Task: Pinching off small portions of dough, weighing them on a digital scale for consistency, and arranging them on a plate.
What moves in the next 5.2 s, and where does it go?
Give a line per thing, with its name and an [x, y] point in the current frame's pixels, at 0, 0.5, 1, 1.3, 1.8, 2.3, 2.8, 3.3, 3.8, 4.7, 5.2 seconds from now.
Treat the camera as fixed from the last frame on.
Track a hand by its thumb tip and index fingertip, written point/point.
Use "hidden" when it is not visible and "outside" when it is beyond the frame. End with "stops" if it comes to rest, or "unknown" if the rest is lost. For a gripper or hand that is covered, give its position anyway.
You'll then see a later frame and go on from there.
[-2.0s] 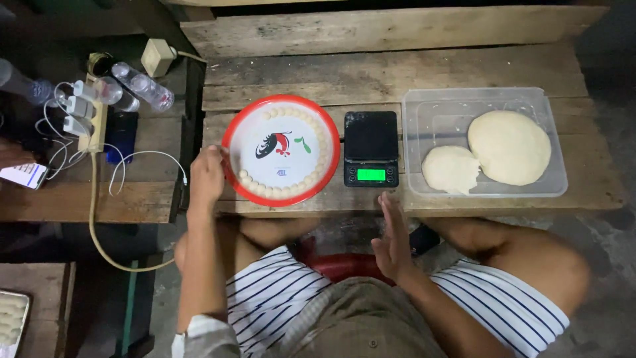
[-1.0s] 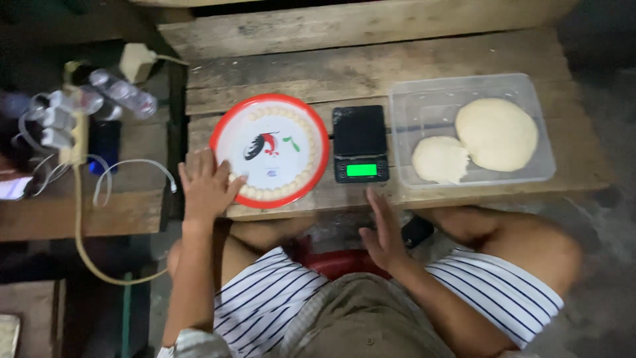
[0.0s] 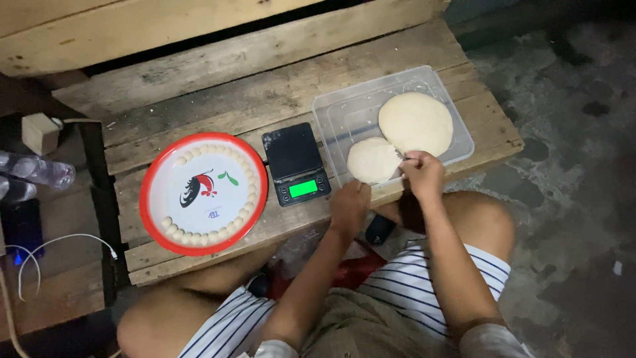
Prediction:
small dough piece: hidden hidden hidden [397, 171] [439, 158] [354, 180] [286, 149] [291, 155] stops
left hand: [368, 197]/[364, 194] [368, 191]/[363, 195] [384, 185]/[388, 169] [389, 183]/[391, 160] [388, 184]/[390, 155] [349, 185]/[347, 186] [288, 157]/[285, 160] [291, 163]/[285, 156] [323, 244]/[321, 248] [325, 246]/[325, 248] [321, 244]/[313, 256]
right hand: [403, 165]/[405, 162] [403, 163]/[405, 157] [388, 167]/[396, 163] [394, 168]/[397, 166] [440, 159]/[445, 150] [371, 196]/[378, 156] [378, 179]/[398, 150] [392, 166]/[398, 150] [389, 170]/[398, 169] [394, 174]/[399, 174] [434, 158]/[407, 167]

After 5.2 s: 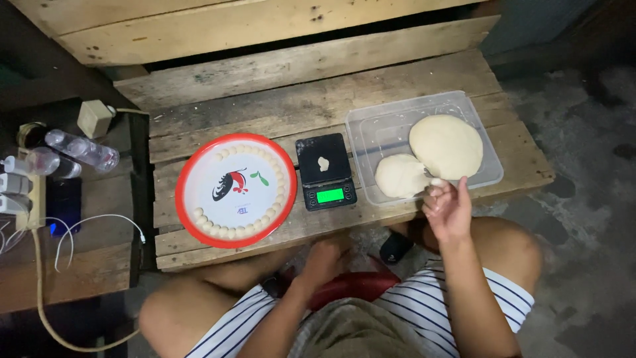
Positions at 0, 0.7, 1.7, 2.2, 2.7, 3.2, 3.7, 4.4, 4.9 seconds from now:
tiny dough scrap: [436, 182] [322, 159] hidden hidden hidden hidden hidden hidden hidden
left hand: [350, 248]/[342, 259] [336, 249]/[336, 249] [401, 221]/[400, 199] [402, 218]/[400, 197] [420, 204]/[421, 171] [399, 181]/[401, 177] [334, 164]/[327, 161] [318, 155]/[312, 152] [282, 253]/[280, 244]
right hand: [470, 176]/[442, 183] [316, 163]/[327, 160] [426, 187]/[431, 185] [418, 185]/[426, 186] [429, 181]/[430, 184] [433, 186]/[409, 176] [412, 182]/[450, 155] [411, 180]/[437, 157] [428, 177]/[439, 167]

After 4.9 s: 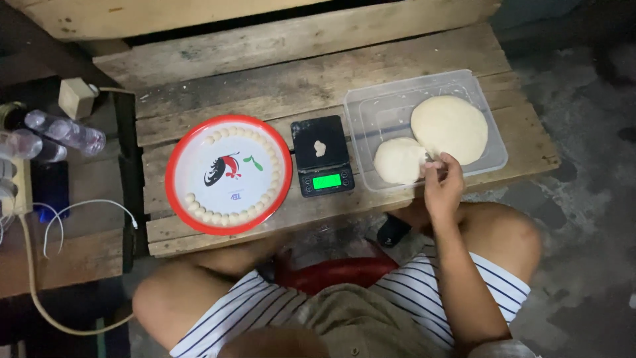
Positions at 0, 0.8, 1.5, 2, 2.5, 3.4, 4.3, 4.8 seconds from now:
left hand: [273, 253]/[271, 244] [314, 151]/[315, 139] [316, 155]/[321, 150] [313, 148]/[316, 139] [304, 149]/[301, 135] [317, 166]/[310, 177] [324, 148]/[322, 153] [332, 228]/[345, 200]
right hand: [431, 165]/[442, 154] [418, 167]/[416, 172] [327, 152]/[325, 149] [381, 144]/[376, 143] [415, 139]/[415, 130] [414, 173]/[407, 183] [419, 172]/[411, 174] [376, 214]/[360, 196]

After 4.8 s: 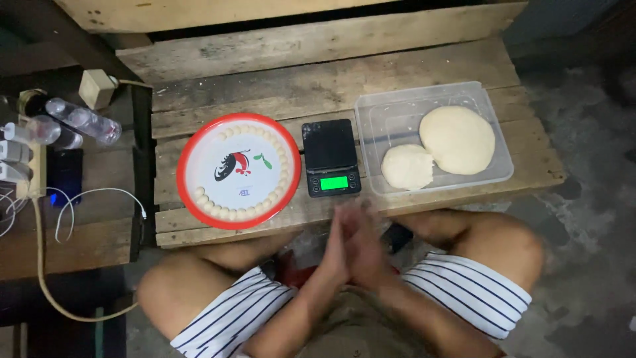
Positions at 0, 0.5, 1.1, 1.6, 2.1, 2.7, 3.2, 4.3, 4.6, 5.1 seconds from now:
left hand: [339, 228]/[352, 202] [366, 258]/[383, 234] [363, 260]/[378, 236] [333, 317]/[333, 260] [346, 245]/[362, 214] [331, 246]/[346, 229] [325, 246]/[335, 242] [203, 191]/[206, 177] [205, 194]/[201, 179] [237, 221]/[236, 228]
right hand: [382, 217]/[367, 199] [375, 262]/[392, 218] [371, 255]/[394, 217] [363, 267]/[378, 221] [328, 245]/[335, 230] [323, 296]/[326, 263] [331, 294]/[335, 236] [341, 238]/[344, 212] [351, 228]/[347, 214] [423, 231]/[429, 232]

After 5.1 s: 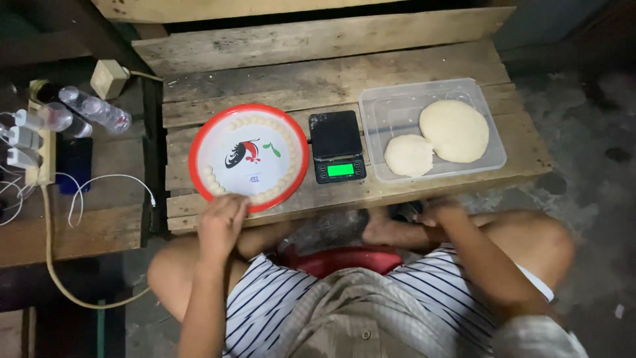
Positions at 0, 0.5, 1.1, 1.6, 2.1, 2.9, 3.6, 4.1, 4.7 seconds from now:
left hand: [249, 201]/[248, 208] [278, 228]/[271, 237] [292, 238]/[294, 227] [304, 264]/[295, 250] [321, 244]/[312, 244] [362, 239]/[358, 237] [438, 192]/[443, 160] [429, 190]/[431, 155] [430, 187]/[439, 154]
right hand: [422, 219]/[427, 220] [385, 228]/[397, 218] [366, 213]/[369, 198] [360, 228]/[381, 211] [421, 199]/[423, 183] [430, 169]/[439, 163] [435, 168]/[439, 166] stops

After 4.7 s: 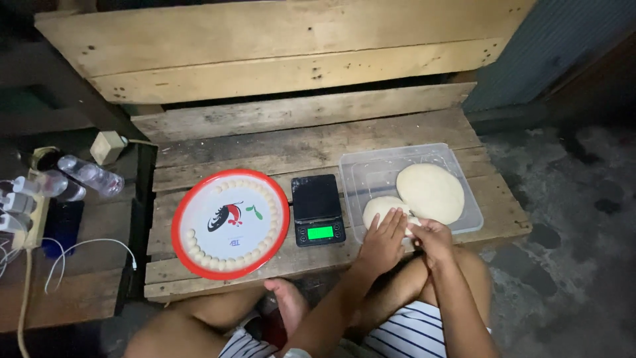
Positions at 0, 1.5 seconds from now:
small dough piece: [412, 225] [317, 188]
left hand: [402, 247]/[406, 215] [348, 290]/[352, 277]
right hand: [409, 224]/[413, 223] [315, 198]/[316, 185]

